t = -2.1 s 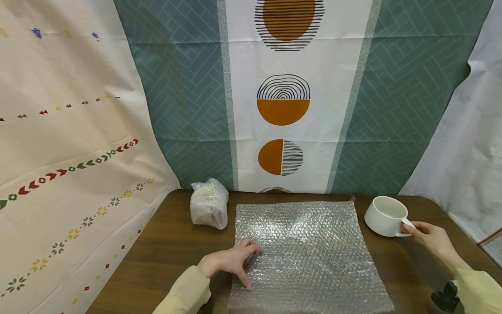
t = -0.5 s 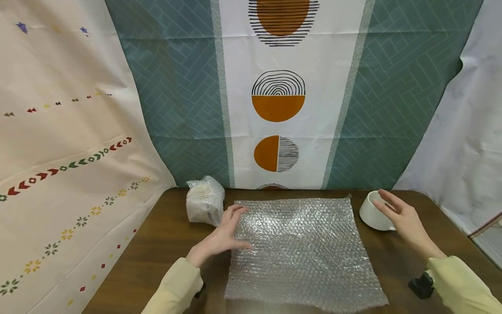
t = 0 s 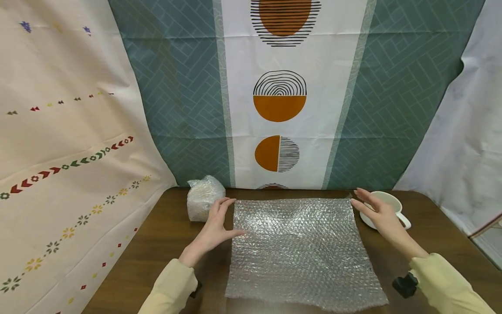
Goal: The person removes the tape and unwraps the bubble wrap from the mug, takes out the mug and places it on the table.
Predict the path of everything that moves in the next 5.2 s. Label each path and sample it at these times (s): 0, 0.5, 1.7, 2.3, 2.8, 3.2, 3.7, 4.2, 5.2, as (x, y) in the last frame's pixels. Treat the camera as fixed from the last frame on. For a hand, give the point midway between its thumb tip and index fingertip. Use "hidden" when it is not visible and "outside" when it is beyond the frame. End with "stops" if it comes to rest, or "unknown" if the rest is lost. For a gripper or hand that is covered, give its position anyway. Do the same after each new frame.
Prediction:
left hand: (238, 216) (227, 210) (195, 203) (189, 203) (186, 199) (186, 199) (186, 197) (187, 196) (192, 199)
right hand: (355, 195) (327, 198) (263, 200) (243, 202) (232, 204) (225, 203) (222, 204) stops

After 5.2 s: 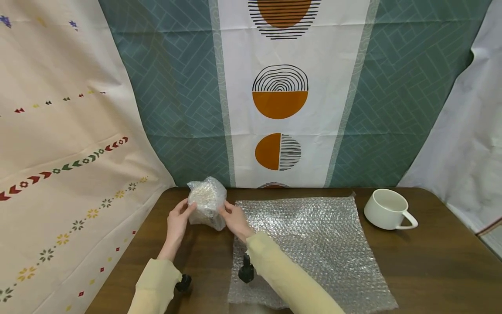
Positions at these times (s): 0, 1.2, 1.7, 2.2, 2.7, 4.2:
bubble-wrapped mug: (207, 203) (216, 197) (233, 195) (248, 196) (259, 198) (283, 211)
left hand: (191, 201) (199, 193) (219, 194) (234, 195) (245, 198) (269, 214)
right hand: (219, 204) (230, 195) (248, 191) (264, 192) (275, 196) (302, 206)

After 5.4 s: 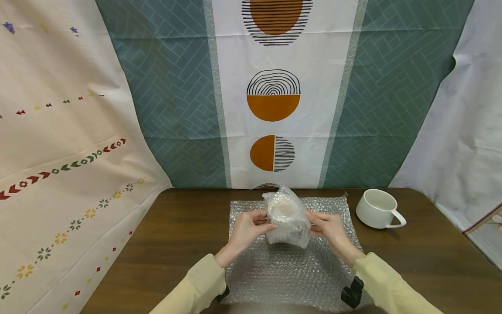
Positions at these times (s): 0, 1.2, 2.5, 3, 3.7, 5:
right hand: (305, 213) (309, 218) (296, 213) (293, 213) (289, 214) (288, 214)

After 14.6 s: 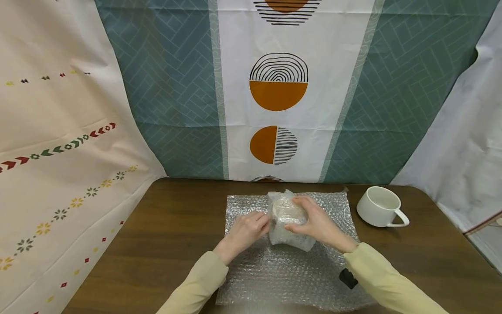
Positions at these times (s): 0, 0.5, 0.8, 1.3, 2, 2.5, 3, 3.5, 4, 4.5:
left hand: (265, 223) (268, 221) (267, 216) (270, 223) (272, 213) (272, 213) (274, 208) (272, 213) stops

